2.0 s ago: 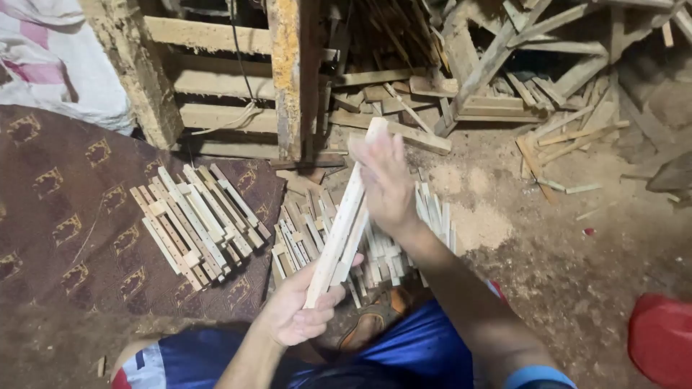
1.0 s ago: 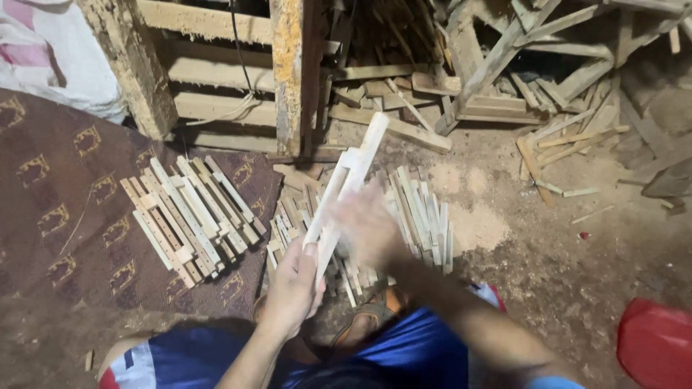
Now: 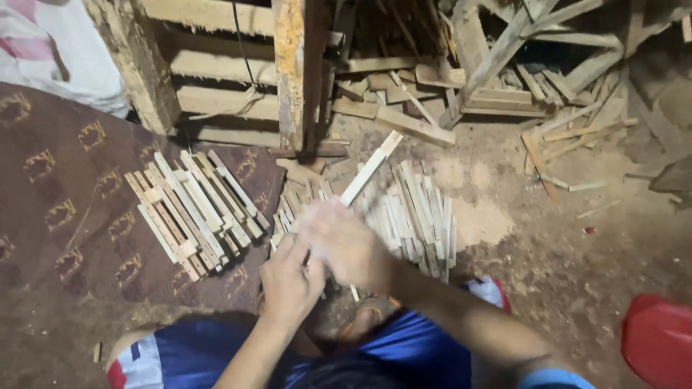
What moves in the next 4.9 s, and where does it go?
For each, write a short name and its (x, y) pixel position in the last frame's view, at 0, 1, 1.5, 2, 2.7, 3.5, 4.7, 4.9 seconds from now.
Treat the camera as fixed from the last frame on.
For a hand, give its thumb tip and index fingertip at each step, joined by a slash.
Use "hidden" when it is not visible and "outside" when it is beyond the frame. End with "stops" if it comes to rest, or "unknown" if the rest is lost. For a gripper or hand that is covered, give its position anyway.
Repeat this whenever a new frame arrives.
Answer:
slotted wooden frame piece with drilled holes: (339, 205) (336, 214) (242, 180) (253, 160) (262, 165) (276, 179) (321, 235) (323, 233)
small piece of sandpaper: (316, 221) (435, 144) (336, 220) (317, 244) (319, 248) (322, 258) hidden hidden
left hand: (320, 253)/(316, 231) (298, 250)/(305, 241) (226, 176)/(246, 162) (233, 149)/(255, 143) (230, 148)/(266, 148) (255, 165)/(281, 154) (306, 203)/(321, 221) (320, 209)/(334, 227)
right hand: (319, 244)/(313, 211) (427, 140)/(416, 135) (340, 216)/(329, 227) (314, 264)/(306, 238) (321, 259)/(310, 237) (324, 256)/(314, 260) (329, 233)/(318, 210) (334, 236)/(332, 201)

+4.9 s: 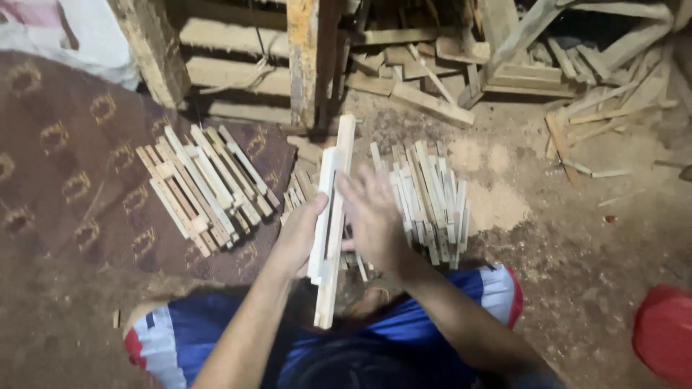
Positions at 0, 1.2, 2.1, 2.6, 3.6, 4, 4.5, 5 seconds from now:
slotted wooden frame piece with drilled holes: (332, 219) (342, 231) (337, 231) (321, 221) (340, 206) (344, 208) (336, 211) (342, 213)
small piece of sandpaper: hidden (376, 168) (372, 188) (395, 177) (372, 188) (374, 181) (367, 192) (361, 184)
left hand: (329, 194)/(344, 213) (355, 256)/(340, 217) (348, 252)/(333, 217) (351, 237)/(334, 221) (358, 225)/(334, 195) (361, 227)/(335, 193) (363, 214)/(342, 186) (342, 198)/(338, 173)
right hand: (343, 222)/(341, 187) (371, 182)/(358, 174) (371, 201)/(356, 184) (388, 175)/(378, 175) (367, 189)/(363, 175) (371, 183)/(365, 171) (369, 191)/(361, 177) (359, 197)/(352, 168)

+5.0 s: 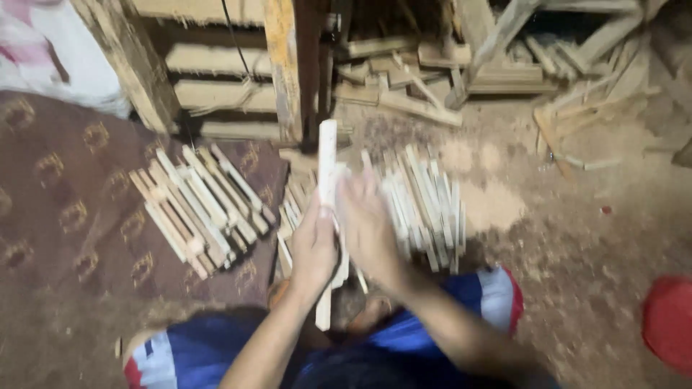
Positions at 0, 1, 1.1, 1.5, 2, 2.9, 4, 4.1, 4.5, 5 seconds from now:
slotted wooden frame piece with drilled holes: (330, 225) (327, 214) (324, 211) (334, 223) (331, 223) (286, 188) (277, 198) (282, 201) (222, 194) (228, 191)
small piece of sandpaper: (346, 194) (349, 216) (338, 256) (354, 188) (353, 212) (331, 251) (339, 243) (338, 228) (343, 246) (357, 226)
left hand: (328, 210)/(323, 186) (329, 203)/(333, 200) (323, 196)/(329, 194) (321, 204)/(333, 205) (324, 201)/(339, 215) (265, 169)/(308, 164) (228, 172)/(271, 157) (228, 176)/(270, 158) (180, 193)/(202, 159) (194, 173)/(213, 168)
right hand: (346, 208)/(336, 180) (345, 244)/(329, 232) (343, 255)/(328, 241) (356, 219)/(341, 200) (349, 205)/(339, 190) (328, 247)/(320, 225) (331, 248)/(320, 224) (327, 227)/(319, 210) (353, 238)/(347, 237) (359, 234)/(356, 232)

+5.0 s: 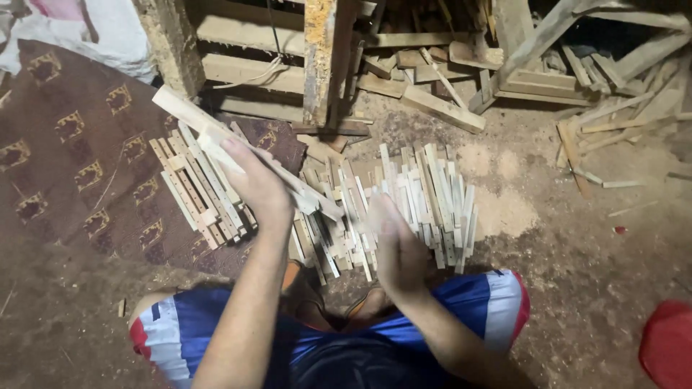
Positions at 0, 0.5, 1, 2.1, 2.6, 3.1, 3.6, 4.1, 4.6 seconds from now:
slotted wooden frame piece with drilled holes: (251, 162) (272, 169) (282, 172) (345, 216) (343, 236) (321, 236) (322, 229) (337, 220) (351, 233)
small piece of sandpaper: (378, 214) (344, 237) (338, 234) (364, 187) (377, 169) (390, 177) (394, 167) (412, 158) (380, 176)
left hand: (220, 139)/(238, 137) (256, 132)/(269, 140) (265, 128)/(281, 145) (332, 167)/(356, 189) (357, 199)/(361, 223) (376, 230)/(346, 217) (368, 229)/(340, 209) (373, 222)/(349, 207) (345, 192)/(356, 202)
right hand: (381, 222)/(376, 220) (350, 237)/(328, 225) (354, 241)/(335, 229) (369, 201)/(350, 188) (388, 181)/(370, 167) (393, 177)/(377, 169) (394, 172)/(380, 170) (414, 156)/(402, 137) (380, 182)/(375, 157)

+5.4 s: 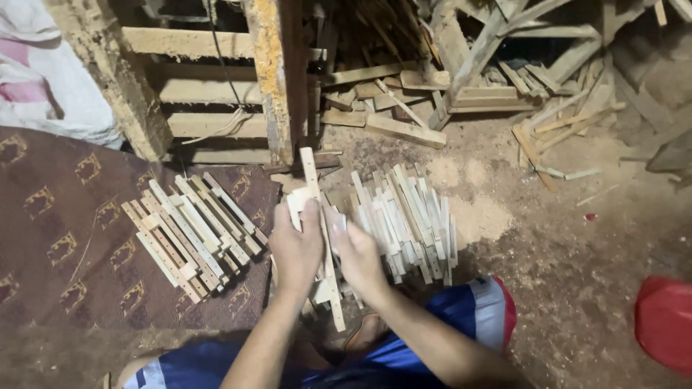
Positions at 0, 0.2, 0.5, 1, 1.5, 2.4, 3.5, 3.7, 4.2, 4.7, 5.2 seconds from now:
slotted wooden frame piece with drilled holes: (318, 241) (308, 237) (293, 231) (300, 235) (285, 224) (242, 205) (312, 218) (303, 206) (300, 210) (274, 188) (282, 196)
small piece of sandpaper: (336, 227) (333, 245) (333, 256) (329, 259) (320, 281) (338, 251) (333, 232) (331, 246) (338, 263) (340, 272) (343, 295)
left hand: (306, 199)/(304, 213) (304, 188)/(300, 208) (294, 187)/(286, 197) (292, 192)/(287, 195) (279, 188)/(275, 189) (274, 200)/(260, 204) (302, 212)/(307, 209) (308, 207)/(300, 199) (299, 206)/(304, 185) (270, 186)/(300, 184) (264, 181)/(303, 193)
right hand: (332, 222)/(317, 220) (330, 234)/(328, 254) (329, 255)/(324, 259) (321, 265)/(311, 246) (324, 289)/(309, 267) (349, 247)/(333, 236) (330, 239)/(326, 212) (327, 250)/(321, 224) (338, 265)/(325, 242) (335, 274)/(323, 252) (330, 275)/(323, 285)

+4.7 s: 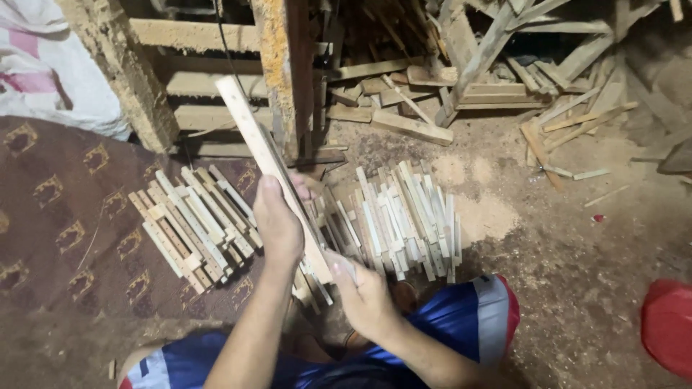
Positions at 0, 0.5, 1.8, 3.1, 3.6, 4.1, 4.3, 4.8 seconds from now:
slotted wooden frame piece with drilled holes: (276, 182) (283, 190) (319, 251) (290, 238) (292, 236) (310, 243) (316, 235) (274, 202)
small piece of sandpaper: (341, 266) (344, 289) (363, 196) (363, 200) (359, 199) (384, 177) (331, 222) (322, 293)
left hand: (271, 180)/(301, 178) (266, 174)/(305, 188) (332, 256)/(317, 218) (296, 245)/(288, 208) (307, 245)/(291, 205) (331, 248)/(304, 207) (302, 220)/(298, 200) (254, 195)/(263, 186)
right hand: (336, 268)/(324, 246) (331, 269)/(324, 279) (360, 193)/(346, 189) (368, 200)/(353, 189) (350, 206)/(341, 187) (378, 166)/(369, 145) (338, 221)/(315, 210) (321, 294)/(303, 280)

